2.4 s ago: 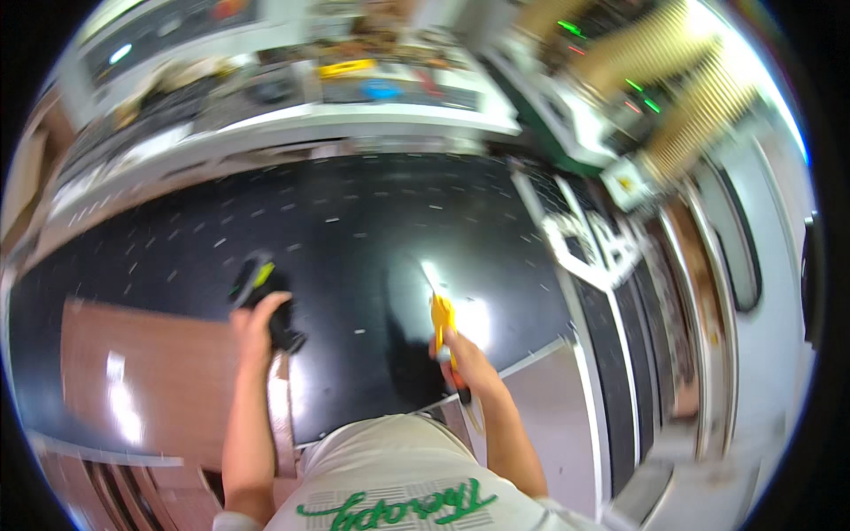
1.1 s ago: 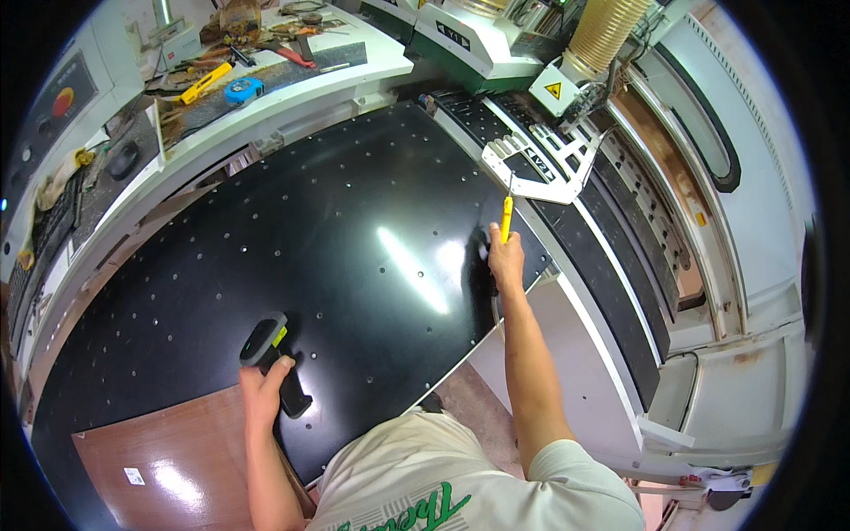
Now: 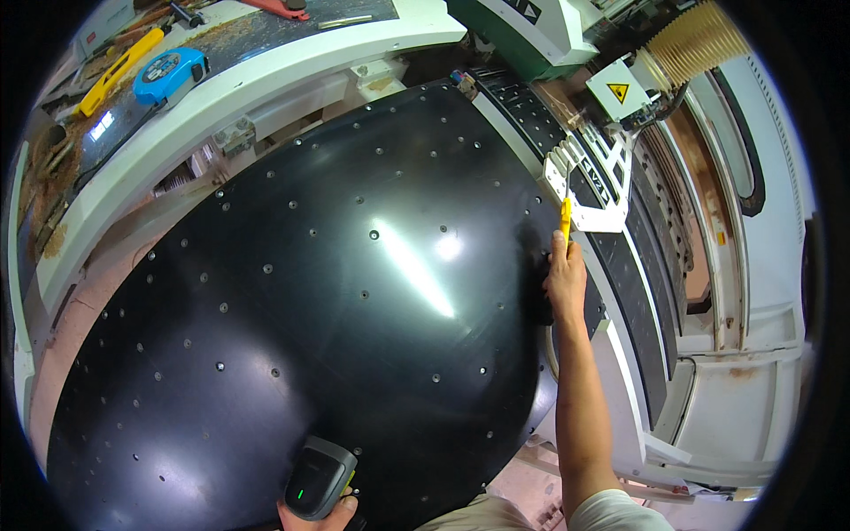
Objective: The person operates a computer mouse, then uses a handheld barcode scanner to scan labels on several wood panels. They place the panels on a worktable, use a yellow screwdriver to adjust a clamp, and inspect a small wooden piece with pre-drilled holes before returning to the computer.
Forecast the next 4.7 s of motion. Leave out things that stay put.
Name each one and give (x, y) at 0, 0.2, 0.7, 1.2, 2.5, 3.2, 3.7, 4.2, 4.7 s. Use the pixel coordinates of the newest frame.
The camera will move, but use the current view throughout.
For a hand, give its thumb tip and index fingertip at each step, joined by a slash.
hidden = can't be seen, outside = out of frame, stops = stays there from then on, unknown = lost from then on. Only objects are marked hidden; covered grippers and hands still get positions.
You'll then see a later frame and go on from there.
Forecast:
black handheld barcode scanner: (320, 479) (324, 481) (325, 482) (329, 483) (343, 482) (338, 472) (323, 460) (307, 453) (308, 448)
yellow air blow gun: (566, 222) (565, 210) (564, 208) (564, 207) (568, 202) (564, 204) (551, 206) (605, 302) (576, 371)
left hand: (348, 498)/(340, 478) (351, 499)/(341, 477) (351, 499)/(342, 479) (354, 501)/(345, 480) (368, 502)/(352, 484) (360, 494)/(350, 481) (348, 479)/(337, 460) (328, 461)/(322, 443) (328, 456)/(319, 437)
right hand: (559, 232)/(555, 254) (557, 219)/(553, 243) (556, 215)/(553, 240) (557, 216)/(553, 240) (562, 211)/(559, 237) (555, 210)/(554, 232) (545, 208)/(548, 228) (602, 306)/(580, 312) (586, 371)/(558, 378)

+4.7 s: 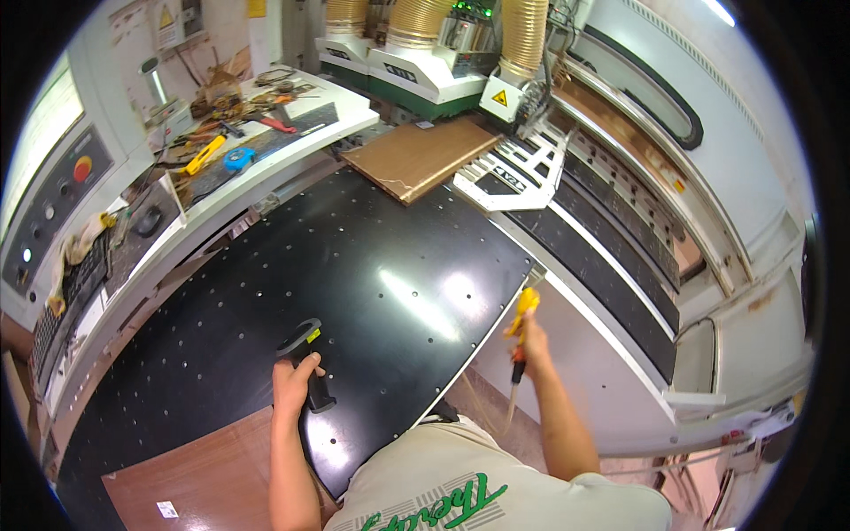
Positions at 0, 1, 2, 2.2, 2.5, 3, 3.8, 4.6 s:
black handheld barcode scanner: (304, 353) (311, 350) (305, 349) (311, 348) (318, 343) (287, 326) (274, 336) (261, 351)
yellow air blow gun: (523, 313) (408, 371) (526, 265) (515, 269) (480, 274) (391, 374) (400, 385) (438, 315)
left hand: (316, 355)/(314, 352) (322, 354)/(321, 353) (319, 354)/(318, 350) (326, 356)/(323, 347) (331, 345)/(330, 347) (304, 331)/(301, 329) (284, 334)/(298, 339) (263, 340)/(274, 349)
right hand: (530, 309)/(513, 325) (418, 371)/(412, 389) (524, 269)/(511, 279) (510, 272)/(498, 282) (482, 272)/(470, 290) (397, 368)/(395, 391) (408, 391)/(408, 406) (448, 319)/(436, 340)

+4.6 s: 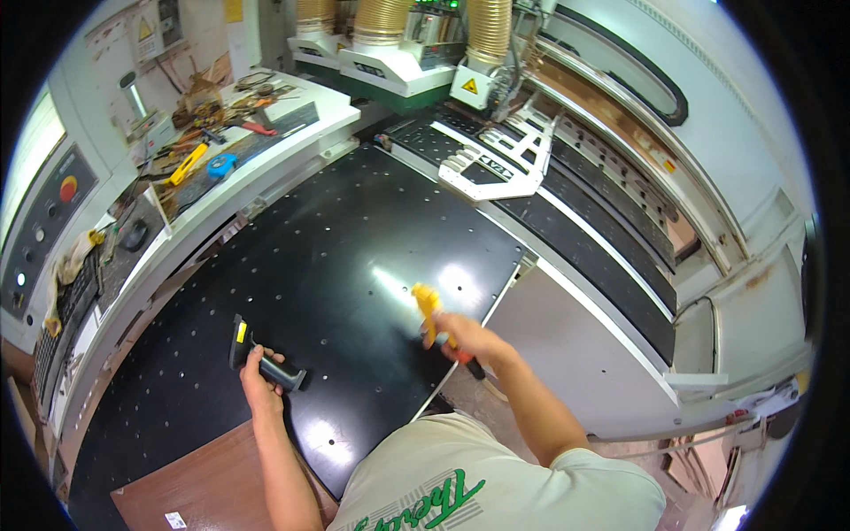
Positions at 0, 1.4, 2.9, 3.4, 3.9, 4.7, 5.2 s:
black handheld barcode scanner: (255, 356) (272, 351) stops
yellow air blow gun: (429, 309) (459, 242) stops
left hand: (256, 345)/(267, 353) (281, 348)/(286, 353) stops
right hand: (439, 313)/(429, 335) (451, 247)/(463, 260) stops

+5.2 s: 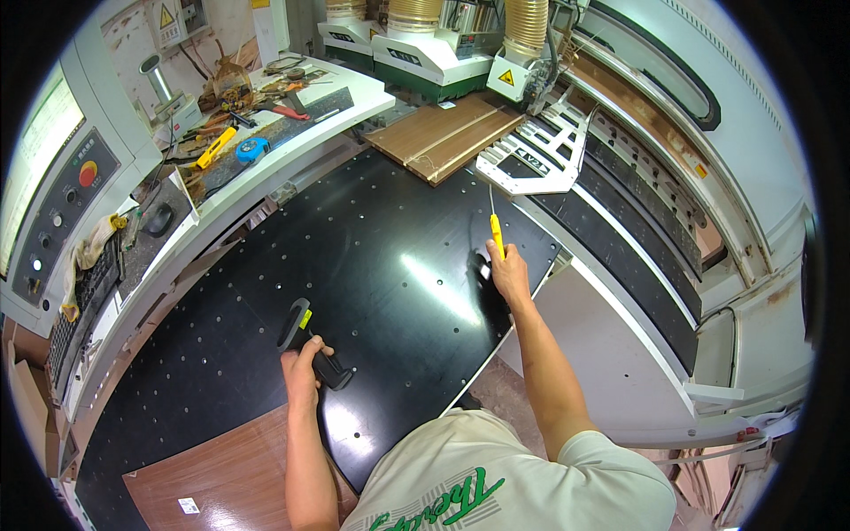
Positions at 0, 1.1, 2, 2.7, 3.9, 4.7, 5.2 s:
black handheld barcode scanner: (305, 340) (337, 348) (406, 337) (410, 372) stops
yellow air blow gun: (497, 235) (565, 262) hidden hidden hidden hidden hidden
grooved brown wood panel with drilled holes: (444, 135) (444, 135) (444, 135) (320, 216) (309, 262) (463, 276) (451, 296)
left hand: (315, 336)/(320, 342) (342, 348)/(341, 348) (380, 361)/(361, 373) (375, 264)/(357, 260) (384, 292)/(362, 289) (305, 446)/(294, 429) (292, 449)/(286, 433)
right hand: (491, 241)/(500, 256) (560, 260)/(550, 267) (541, 212)/(546, 205) (436, 168)/(444, 160) (449, 215)/(438, 218) (525, 347)/(409, 274) (515, 347)/(408, 279)

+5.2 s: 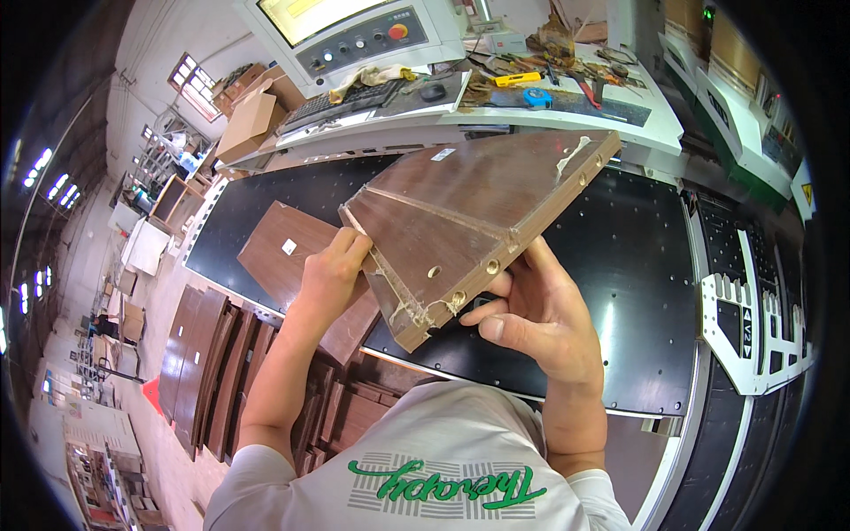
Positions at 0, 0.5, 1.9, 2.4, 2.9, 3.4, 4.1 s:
grooved brown wood panel with drilled holes: (461, 216) (469, 210) (475, 207) (513, 201) (526, 203) (528, 199) (476, 211)
left hand: (362, 259)/(368, 245) (359, 276)/(363, 256) (410, 271)/(392, 273) (400, 266)/(375, 276) (398, 262)/(376, 274) (419, 262)/(390, 276) (558, 339)/(542, 330)
right hand: (484, 324)/(487, 215) (485, 318)/(483, 214) (489, 313)/(482, 215) (483, 313)/(481, 218) (482, 312)/(481, 226) (484, 304)/(486, 224) (587, 258)/(588, 248)

